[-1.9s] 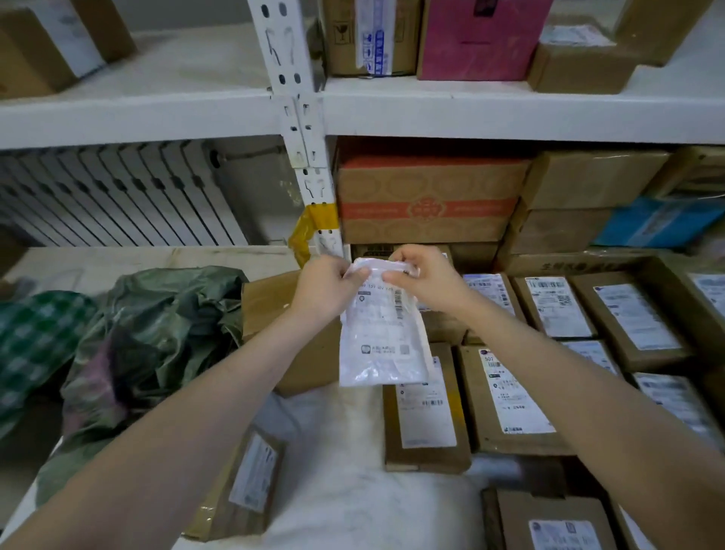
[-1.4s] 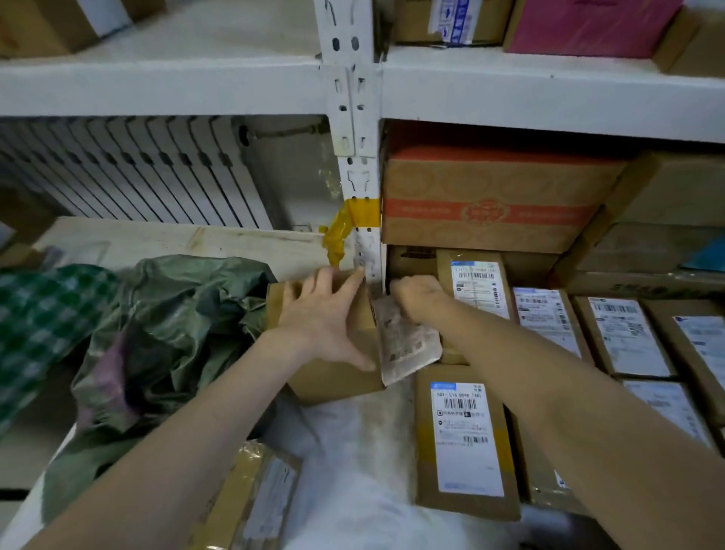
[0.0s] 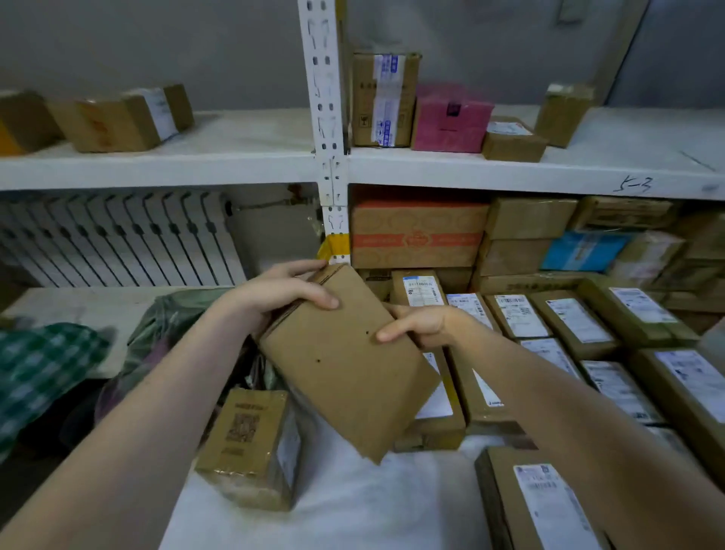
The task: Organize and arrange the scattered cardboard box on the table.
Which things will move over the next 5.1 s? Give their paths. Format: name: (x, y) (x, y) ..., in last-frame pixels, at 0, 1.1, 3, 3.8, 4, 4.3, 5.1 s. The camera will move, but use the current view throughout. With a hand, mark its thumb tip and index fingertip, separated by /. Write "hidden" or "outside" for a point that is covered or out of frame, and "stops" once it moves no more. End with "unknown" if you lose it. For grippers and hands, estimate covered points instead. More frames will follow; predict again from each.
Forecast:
large brown cardboard box with shipping label: (349, 361) (405, 540) outside (440, 529) (437, 527) (429, 528) (442, 522)
small taped cardboard box with QR code: (252, 447) (252, 447) (320, 440) (332, 396) (329, 398) (338, 398) (399, 384)
left hand: (344, 312)/(333, 263) (379, 443)/(348, 429) (344, 455)/(283, 405) (340, 416)/(273, 381) (336, 420)/(267, 381) (345, 418)/(280, 378) (398, 399)/(340, 362)
right hand: (376, 352)/(351, 318) outside/(414, 493) outside (377, 519)/(479, 474) (363, 519)/(455, 472) outside/(456, 476) outside

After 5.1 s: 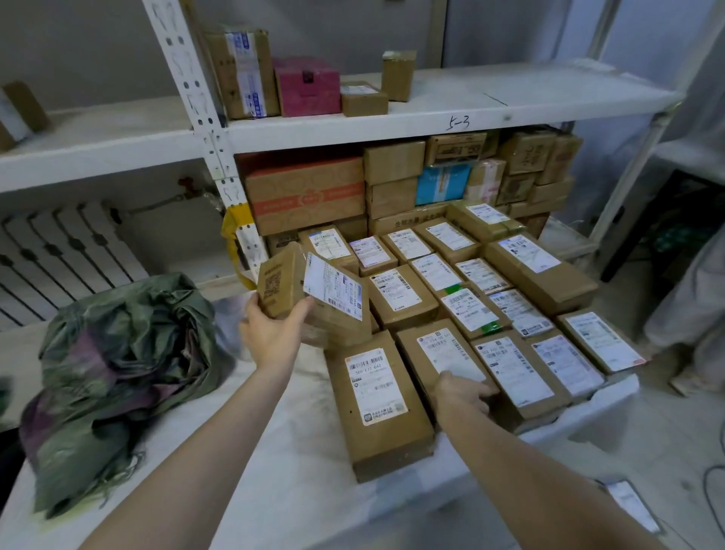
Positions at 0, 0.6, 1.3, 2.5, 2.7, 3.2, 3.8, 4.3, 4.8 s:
white plastic mailer bag: (295, 288) (295, 288) (295, 288) (295, 288) (290, 284) (289, 309) (294, 348) (293, 354) (293, 354)
small taped cardboard box with QR code: (314, 297) (341, 329) (282, 243) (246, 319) (239, 315) (239, 281) (274, 277) (282, 289) (290, 283)
left hand: (310, 296)/(261, 289) (291, 300)/(294, 305) (283, 285)/(275, 290) (238, 314)/(209, 326) (279, 320)/(215, 306) (256, 278)/(229, 270) (301, 276)/(266, 272) (294, 315)/(268, 287) (289, 306)/(275, 283)
right hand: (445, 377)/(492, 389) (370, 325)/(368, 326) (316, 244)/(321, 247) (267, 316)/(267, 324) (285, 318)/(285, 314) (279, 341)/(283, 345) (297, 321)/(297, 328) (307, 310)/(315, 289) (311, 309)/(317, 289)

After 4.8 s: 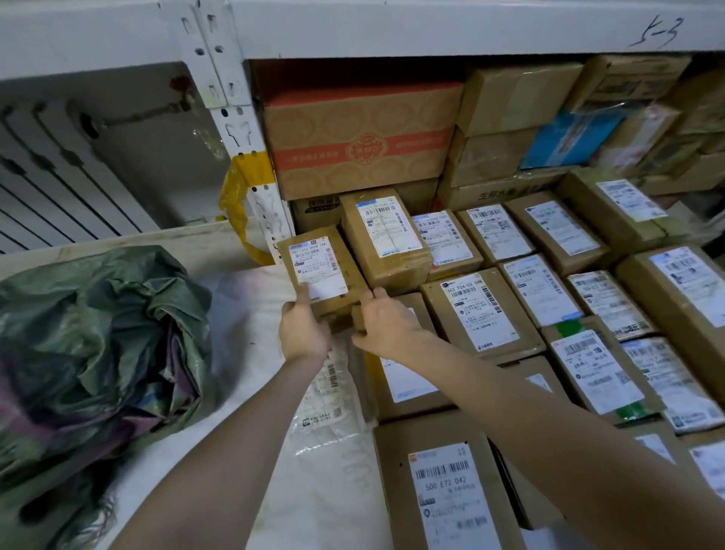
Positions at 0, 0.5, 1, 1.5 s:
white plastic mailer bag: (325, 399) (339, 378) (357, 393) hidden
left hand: (319, 316)/(301, 277) (324, 392)/(308, 375) (339, 381)/(322, 354) (410, 447)/(404, 414)
right hand: (353, 333)/(363, 299) (356, 369)/(369, 316) (406, 348)/(393, 339) outside/(399, 455)

